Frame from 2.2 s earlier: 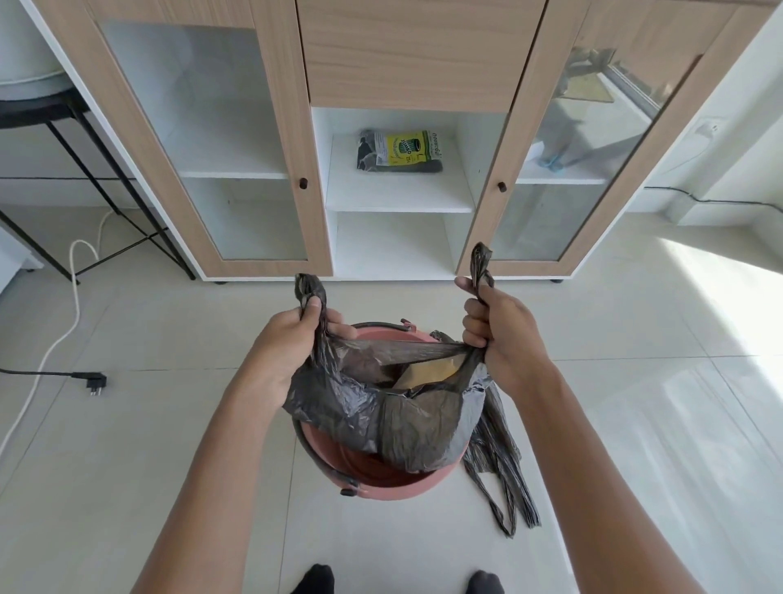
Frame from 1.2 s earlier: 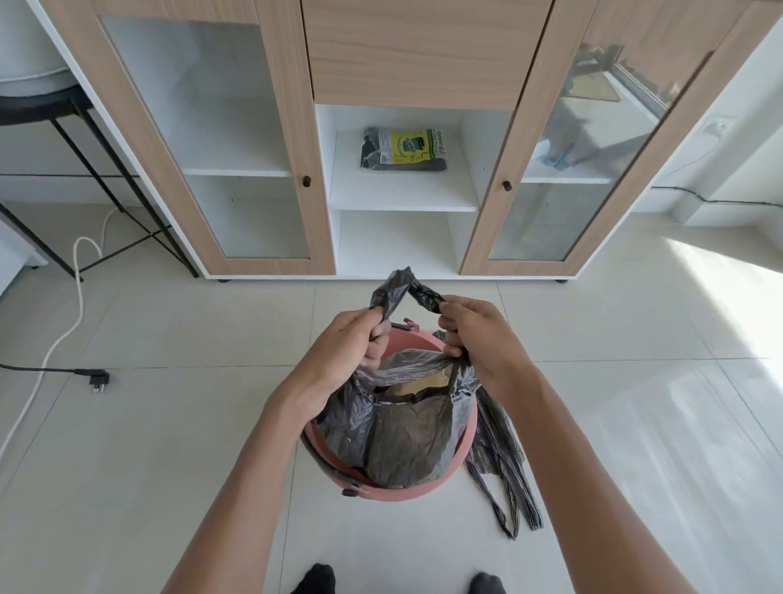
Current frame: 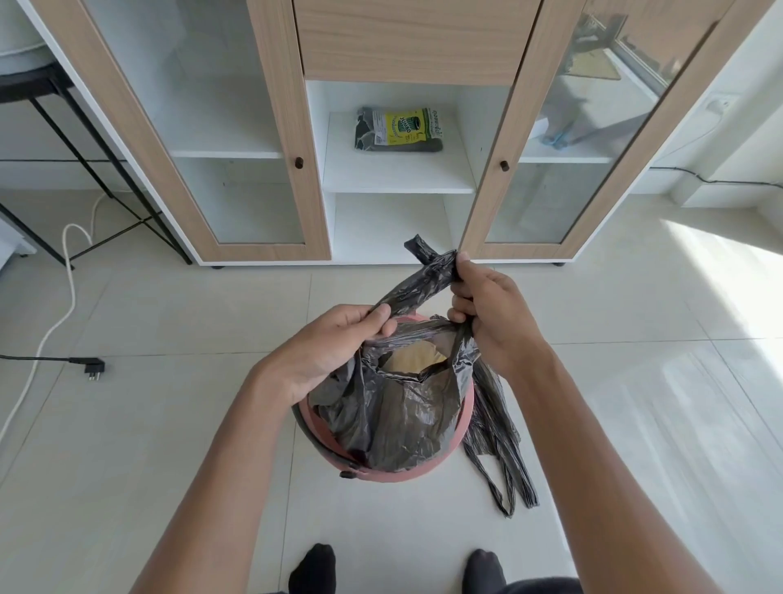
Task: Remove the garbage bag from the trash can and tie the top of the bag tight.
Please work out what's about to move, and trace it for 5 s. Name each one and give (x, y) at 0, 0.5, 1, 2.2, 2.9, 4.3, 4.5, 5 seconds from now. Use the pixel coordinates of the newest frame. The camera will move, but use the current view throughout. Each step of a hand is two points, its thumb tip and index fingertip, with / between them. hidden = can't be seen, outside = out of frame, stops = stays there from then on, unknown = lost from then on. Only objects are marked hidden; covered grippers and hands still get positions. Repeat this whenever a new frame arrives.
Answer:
filled black garbage bag: (394, 398) (388, 397) (389, 398) (389, 392) (386, 387) (386, 391) (388, 389) (379, 345)
left hand: (392, 307)/(386, 344) (401, 302)/(390, 339) (376, 271)/(368, 330) (399, 305)/(405, 318) (395, 305)/(386, 313) (388, 312)/(384, 289) (380, 305)/(374, 285) (315, 285)/(300, 274)
right hand: (457, 251)/(458, 280) (432, 265)/(424, 285) (422, 282)/(411, 294) (422, 290)/(412, 294) (427, 288)/(417, 288) (423, 295)/(411, 288) (425, 295)/(413, 286) (482, 282)/(474, 277)

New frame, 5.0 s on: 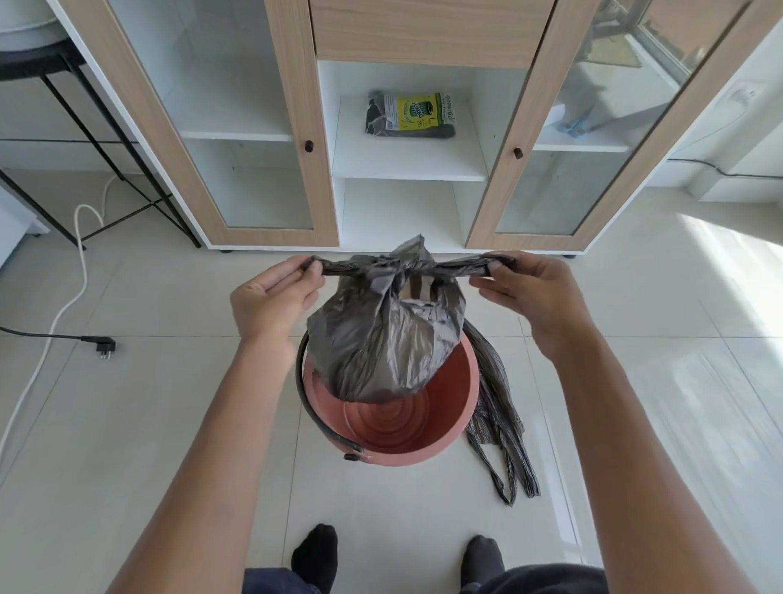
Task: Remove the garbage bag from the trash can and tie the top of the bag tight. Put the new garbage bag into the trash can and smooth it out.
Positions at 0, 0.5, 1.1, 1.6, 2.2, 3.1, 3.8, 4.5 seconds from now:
filled black garbage bag: (387, 328) (414, 313) (410, 350) (389, 334) (210, 366) (258, 408) (258, 377) (258, 377)
left hand: (323, 267)/(308, 256) (328, 276)/(337, 279) (282, 273)/(286, 300) (267, 250)/(277, 275) outside (151, 384)/(145, 390) (358, 343)/(356, 347) (489, 446)/(494, 452)
right hand: (492, 268)/(484, 263) (520, 257)/(512, 252) (527, 298)/(519, 290) (493, 275)/(472, 277) (274, 261)/(253, 265) (264, 361)/(264, 356) (479, 347)/(473, 343) (544, 443)/(542, 439)

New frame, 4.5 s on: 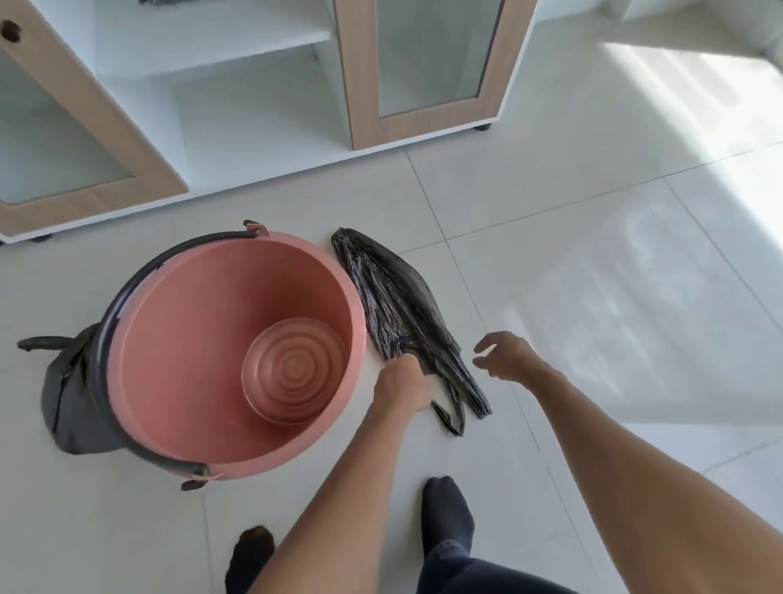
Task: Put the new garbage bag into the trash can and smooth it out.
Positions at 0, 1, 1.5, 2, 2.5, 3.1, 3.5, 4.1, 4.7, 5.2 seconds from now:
empty black garbage bag: (401, 312) (417, 312) (509, 363) (254, 455) outside (178, 417) (217, 386) (217, 352) (247, 354) (229, 303)
left hand: (411, 388)/(421, 391) (426, 373)/(424, 383) (420, 351)/(397, 339) unknown
right hand: (479, 360)/(478, 356) (489, 339)/(482, 344) (633, 237)/(639, 259) unknown

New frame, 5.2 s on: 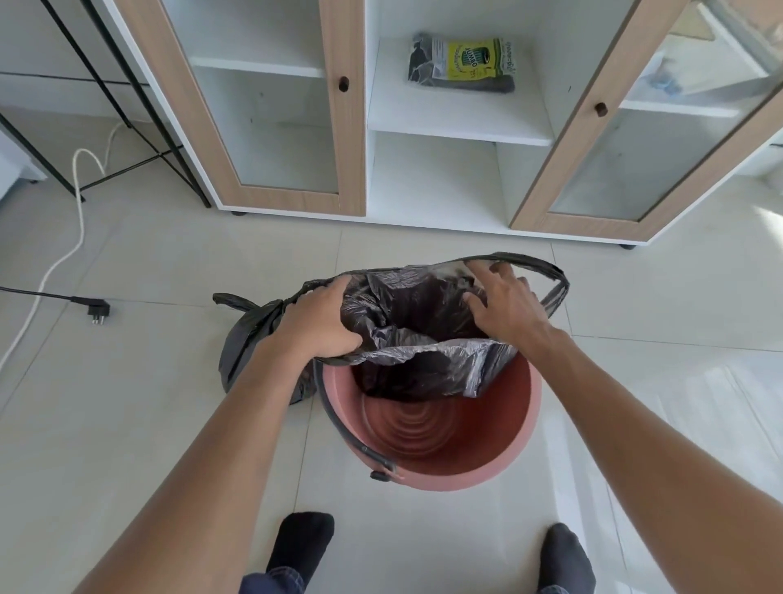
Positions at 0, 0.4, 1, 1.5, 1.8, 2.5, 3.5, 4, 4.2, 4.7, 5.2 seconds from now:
empty black garbage bag: (418, 328) (428, 325) (439, 347) (438, 355) (436, 358) (431, 362) (434, 375) (454, 353) (461, 350) (464, 340) (467, 344)
pink bucket trash can: (428, 386) (428, 386) (428, 386) (428, 386) (428, 386) (428, 386) (429, 403) (454, 374) (461, 371) (465, 359) (468, 359)
left hand: (355, 339)/(348, 271) (358, 291)/(363, 304) (357, 324)/(340, 346) (337, 370)/(318, 343) (316, 400)/(331, 393) (381, 425)/(381, 376) (404, 539)/(398, 474) (410, 475)/(396, 451) (405, 476)/(397, 442) (402, 449)/(372, 434) (397, 443)/(384, 449)
right hand: (470, 294)/(470, 263) (471, 279)/(464, 275) (497, 322)/(492, 343) (542, 360)/(534, 345) (542, 392)/(536, 374) (533, 416)/(529, 377) (533, 420)/(531, 430) (551, 411)/(552, 409) (556, 414)/(559, 413) (542, 415)/(546, 419) (540, 434)/(536, 420)

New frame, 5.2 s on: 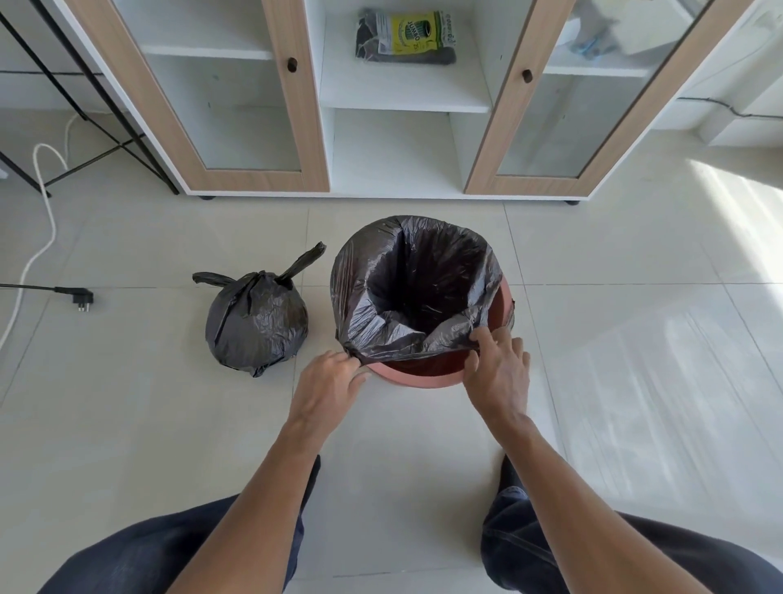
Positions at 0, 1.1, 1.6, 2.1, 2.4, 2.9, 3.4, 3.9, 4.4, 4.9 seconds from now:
empty black garbage bag: (416, 288) (425, 292) (424, 294) (426, 294) (426, 296) (424, 297) (421, 297) (426, 296) (423, 295) (416, 307)
left hand: (364, 374)/(353, 379) (391, 377)/(378, 390) (367, 380)/(378, 389) (351, 400)/(384, 381) (355, 402)/(384, 387) (364, 390)/(385, 380) (399, 373)/(394, 357) (399, 372)/(391, 361) (394, 363)/(392, 353) (387, 373)/(387, 370)
right hand: (480, 355)/(477, 344) (444, 384)/(457, 378) (463, 395)/(458, 394) (489, 404)/(463, 383) (503, 402)/(473, 365) (524, 344)/(513, 328) (497, 307)/(503, 331) (519, 310)/(510, 315) (510, 289)/(498, 297) (503, 293)/(503, 303)

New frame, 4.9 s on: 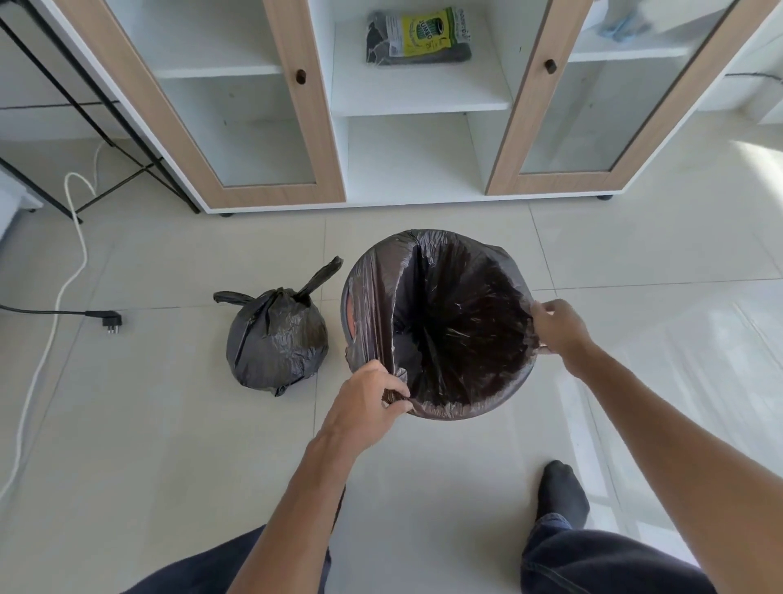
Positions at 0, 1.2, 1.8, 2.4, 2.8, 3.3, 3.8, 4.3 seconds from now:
empty black garbage bag: (438, 323) (430, 322) (426, 324) (424, 323) stops
left hand: (410, 398)/(409, 394) (337, 315)/(340, 324) (328, 321)/(333, 331) (327, 299)/(336, 314) (323, 307)/(322, 337) (327, 340)/(333, 338) (332, 347)/(339, 351) (318, 325)/(327, 344)
right hand: (534, 305)/(533, 315) (531, 349)/(528, 330) (529, 348)/(527, 328) (527, 347)/(520, 333) (524, 347)/(518, 332) (519, 353)/(521, 322) (516, 356)/(525, 317) (516, 354)/(520, 322)

